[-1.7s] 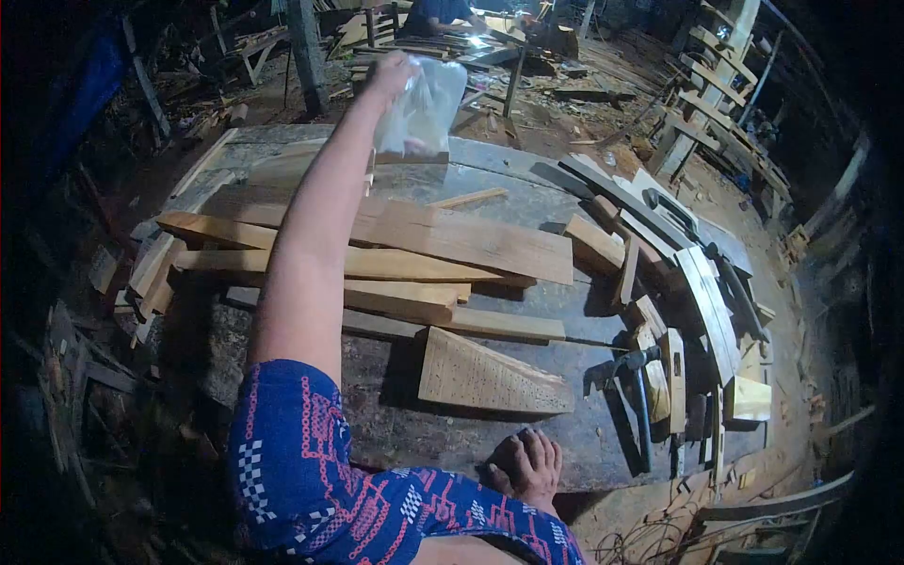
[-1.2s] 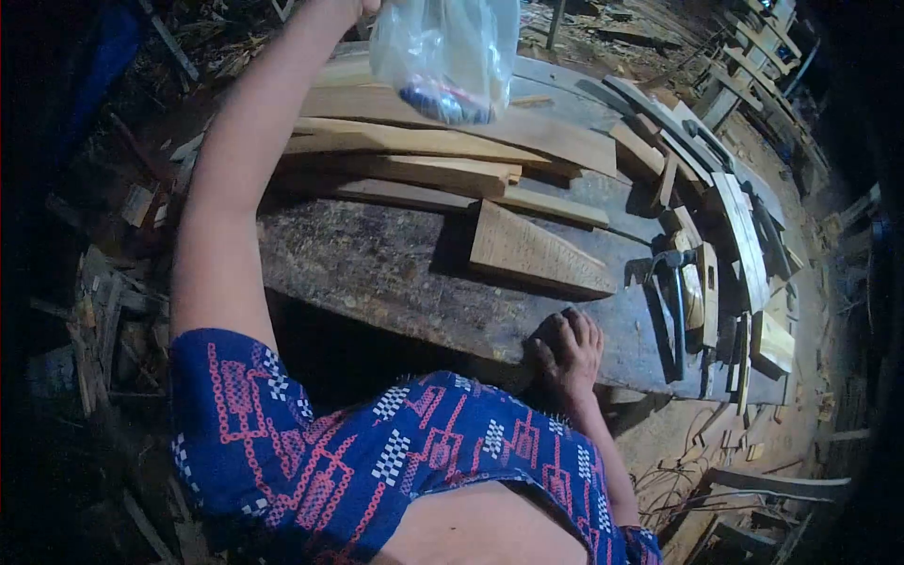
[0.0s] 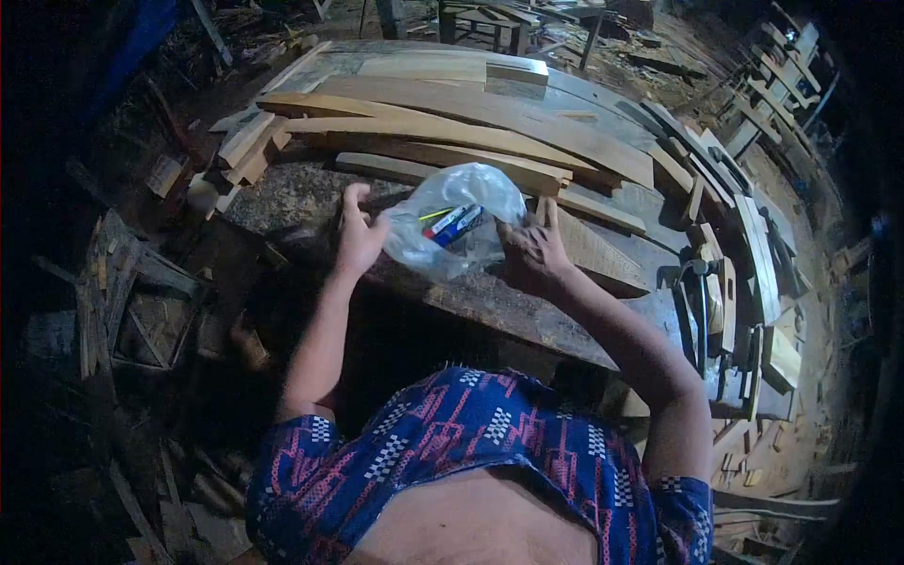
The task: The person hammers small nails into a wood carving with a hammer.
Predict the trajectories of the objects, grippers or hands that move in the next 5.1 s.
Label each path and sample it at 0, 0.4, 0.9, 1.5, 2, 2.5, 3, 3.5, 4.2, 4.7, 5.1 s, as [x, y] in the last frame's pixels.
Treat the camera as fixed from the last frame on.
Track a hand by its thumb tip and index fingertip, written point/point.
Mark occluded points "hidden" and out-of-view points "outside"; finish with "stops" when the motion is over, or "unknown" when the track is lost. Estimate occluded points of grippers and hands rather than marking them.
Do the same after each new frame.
clear plastic bag: [452, 222] [464, 219] [474, 224] [468, 210] [490, 211] [487, 218] [506, 232] [485, 214] [470, 211] stops
wedge-shaped wood block with holes: [596, 257] [596, 257] [596, 257] [596, 257] [596, 257] [596, 257] [596, 257] [596, 257] [596, 257] [580, 241] [593, 258]
handful of small nails: hidden hidden hidden hidden hidden hidden [466, 225] [469, 236] [472, 228] [471, 229] [451, 212]
left hand: [382, 213]/[373, 197] [458, 229]/[462, 213] [453, 214]/[454, 188] [477, 218]/[472, 218] [484, 214]/[481, 182] [463, 219]/[466, 203] [481, 216]/[481, 217] [476, 218]/[478, 215] [468, 196]/[485, 212] [465, 204]/[471, 210] [439, 186]/[451, 192]
right hand: [499, 258]/[499, 215] [504, 255]/[504, 205] [519, 254]/[513, 218] [517, 261]/[507, 236] [505, 273]/[499, 246] [512, 276]/[515, 262] [525, 276]/[527, 244] [494, 243]/[496, 226] [482, 229]/[481, 211] [586, 263]/[596, 224] [607, 286]/[614, 253]

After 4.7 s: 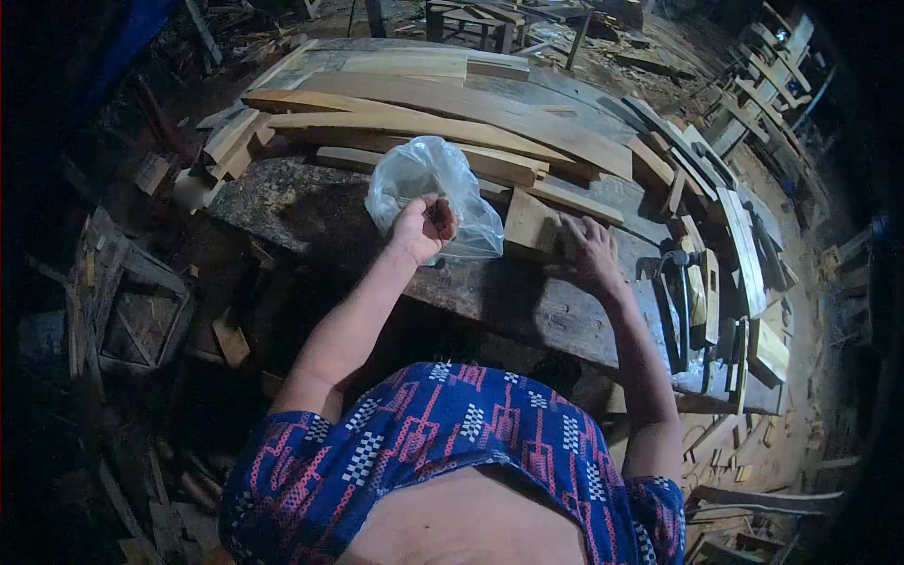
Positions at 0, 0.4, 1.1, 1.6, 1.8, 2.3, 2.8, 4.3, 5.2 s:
wedge-shaped wood block with holes: [551, 232] [566, 249] [592, 269] stops
claw hammer: [681, 292] [681, 292] [681, 292] [681, 292] [681, 292] [681, 292] [681, 292] [678, 275] [678, 338]
handful of small nails: [439, 220] [420, 204] [466, 225] [565, 296] [569, 305] [563, 322] hidden hidden hidden
single small nail: hidden hidden hidden hidden hidden [620, 307] [649, 298] [645, 314] [641, 313]
left hand: [433, 196]/[439, 201] [408, 178]/[420, 184] [458, 195]/[484, 200] [565, 261]/[589, 277] [574, 272]/[596, 287] [583, 299]/[592, 307] [647, 303]/[651, 302] [643, 314]/[638, 306] [642, 316]/[635, 310]
right hand: [556, 253]/[566, 214] [581, 277]/[587, 244] [596, 300]/[615, 265] [587, 297]/[597, 279] [584, 305]/[593, 289] [625, 307]/[634, 309] [653, 301]/[661, 304] [671, 319]/[680, 315] [667, 381]/[682, 341]

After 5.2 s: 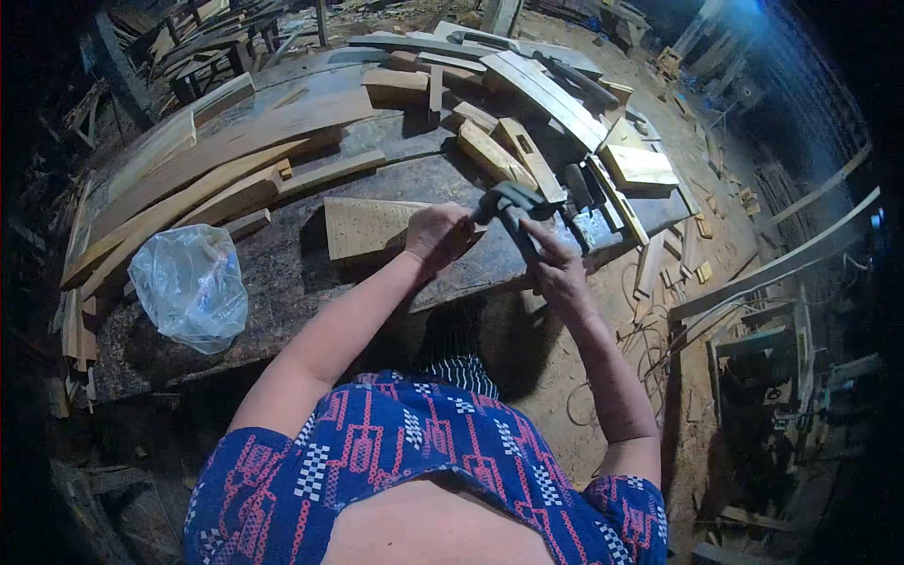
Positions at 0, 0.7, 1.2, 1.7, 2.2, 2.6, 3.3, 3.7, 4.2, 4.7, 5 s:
claw hammer: [517, 223] [550, 192] [559, 243] [540, 252] [534, 249] [523, 236] [543, 251] stops
small rough wood block: [494, 157] [494, 157] [494, 157] [494, 157] [494, 157] [494, 157] [539, 75] [528, 114] [536, 155] [481, 151] [489, 158]
handful of small nails: hidden hidden hidden hidden hidden hidden hidden hidden hidden [385, 182] [363, 230]
single small nail: [473, 222] hidden hidden hidden hidden hidden [486, 160] [486, 160] [495, 155] [397, 160] hidden
left hand: [475, 225]/[466, 224] [451, 216]/[449, 211] [430, 191]/[428, 190] [425, 211]/[414, 216] [426, 212]/[420, 209] [399, 201]/[392, 200] [395, 192]/[392, 193] [451, 180]/[450, 179] [481, 173]/[484, 170] [393, 156]/[393, 162] [372, 195]/[380, 198]
right hand: [534, 266]/[526, 222] [557, 256]/[555, 201] [562, 269]/[567, 249] [550, 266]/[556, 248] [539, 256]/[545, 238] [526, 220]/[528, 195] [530, 108]/[552, 93] [550, 146]/[558, 120] [550, 186]/[566, 166] [487, 183]/[499, 150] [454, 259]/[454, 212]

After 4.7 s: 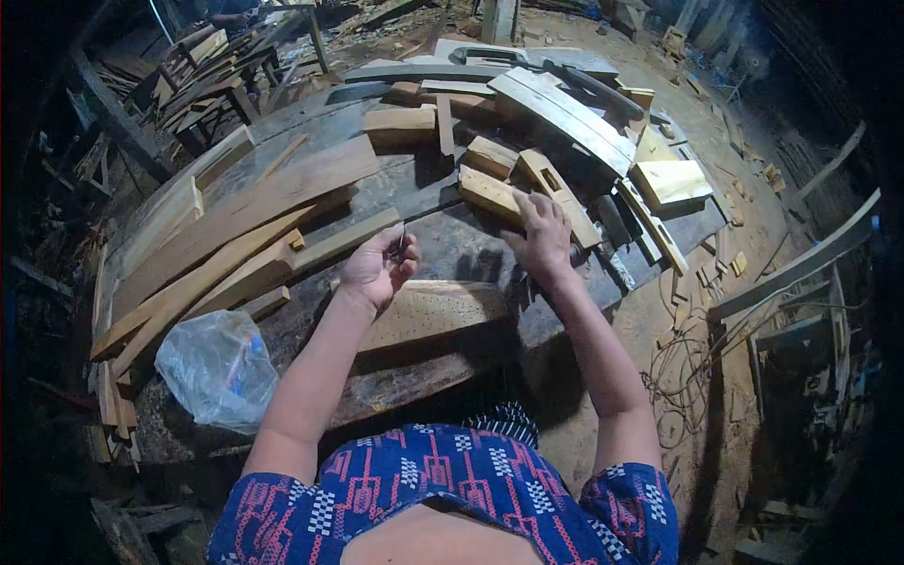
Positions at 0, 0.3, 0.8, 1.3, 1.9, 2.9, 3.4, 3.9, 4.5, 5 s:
wedge-shaped wood block with holes: [420, 314] [419, 309] [391, 298] stops
claw hammer: [572, 298] [572, 298] [572, 298] [572, 298] [572, 298] [572, 298] [572, 298] [570, 279] [560, 285] [531, 280]
handful of small nails: [395, 256] [377, 317] [405, 363] [439, 407] hidden hidden hidden hidden hidden hidden
single small nail: hidden hidden hidden [458, 398] [491, 298] [484, 286] [479, 283] [484, 297] stops
left hand: [399, 226]/[401, 233] [381, 281]/[390, 280] [411, 336]/[422, 322] [449, 381]/[466, 371] [448, 292]/[455, 280] [474, 283]/[476, 278] [470, 285]/[479, 281] [481, 294]/[475, 283] [483, 293]/[474, 284] [482, 286]/[473, 278]
right hand: [506, 239]/[515, 201] [477, 328]/[472, 281] [445, 339]/[442, 313] [464, 384]/[460, 385] [496, 287]/[497, 288] [489, 278]/[491, 279] [482, 283]/[488, 281] [547, 295]/[560, 275] [551, 308]/[557, 317] [530, 328]/[523, 290]

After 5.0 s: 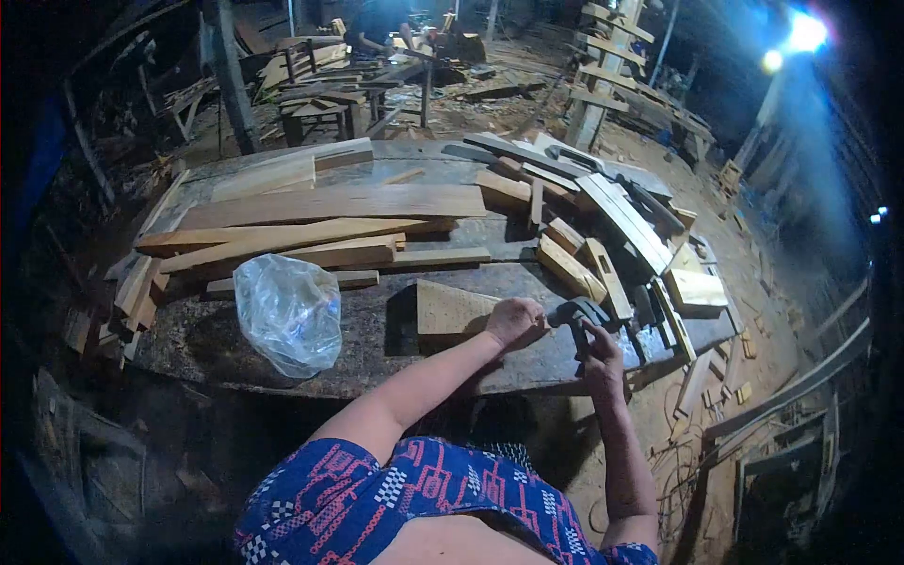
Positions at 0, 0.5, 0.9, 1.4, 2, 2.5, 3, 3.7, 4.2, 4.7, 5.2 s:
claw hammer: [581, 328] [579, 317] [583, 318] [590, 314] [584, 309] [598, 303] [578, 306] [572, 313] [581, 302] [595, 298] [574, 316]
left hand: [545, 320]/[539, 315] [545, 326]/[535, 319] [540, 322]/[535, 319] [542, 323]/[541, 316] [548, 324]/[536, 319] [534, 313]/[530, 313] [511, 301]/[498, 305] stops
right hand: [579, 354]/[580, 324] [588, 351]/[581, 313] [588, 347]/[586, 311] [589, 339]/[591, 309] [580, 330]/[583, 307] [598, 334]/[597, 297] [589, 335]/[578, 299] [583, 332]/[577, 305] [587, 336]/[583, 303] [580, 323]/[583, 303] [577, 331]/[576, 316]

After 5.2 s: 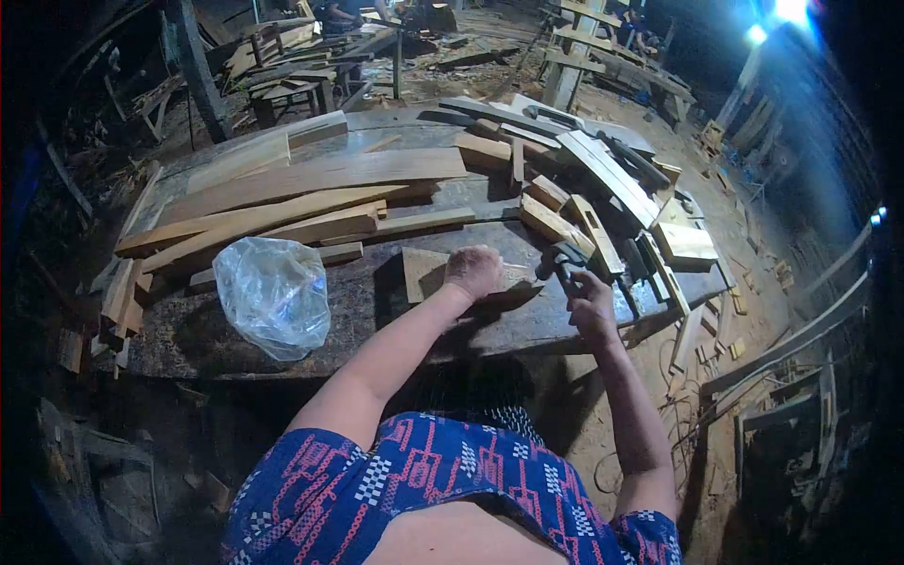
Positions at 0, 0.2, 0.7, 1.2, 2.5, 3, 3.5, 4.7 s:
wedge-shaped wood block with holes: [468, 277] [467, 278] [468, 276] [468, 280] [499, 267] stops
claw hammer: [565, 273] [560, 265] [568, 274] [568, 266] [590, 263] [595, 289] stops
left hand: [500, 261]/[489, 265] [496, 260]/[486, 263] [494, 259]/[488, 261] [495, 259]/[485, 261] [497, 248]/[486, 255] [519, 287]/[542, 300] [511, 292]/[537, 307] [526, 280]/[527, 271]
right hand: [570, 288]/[567, 272] [553, 287]/[555, 276] [567, 288]/[569, 276] [562, 290]/[563, 272] [594, 284]/[596, 267] [567, 290]/[570, 276] [526, 326]/[527, 317] [538, 272]/[543, 269]

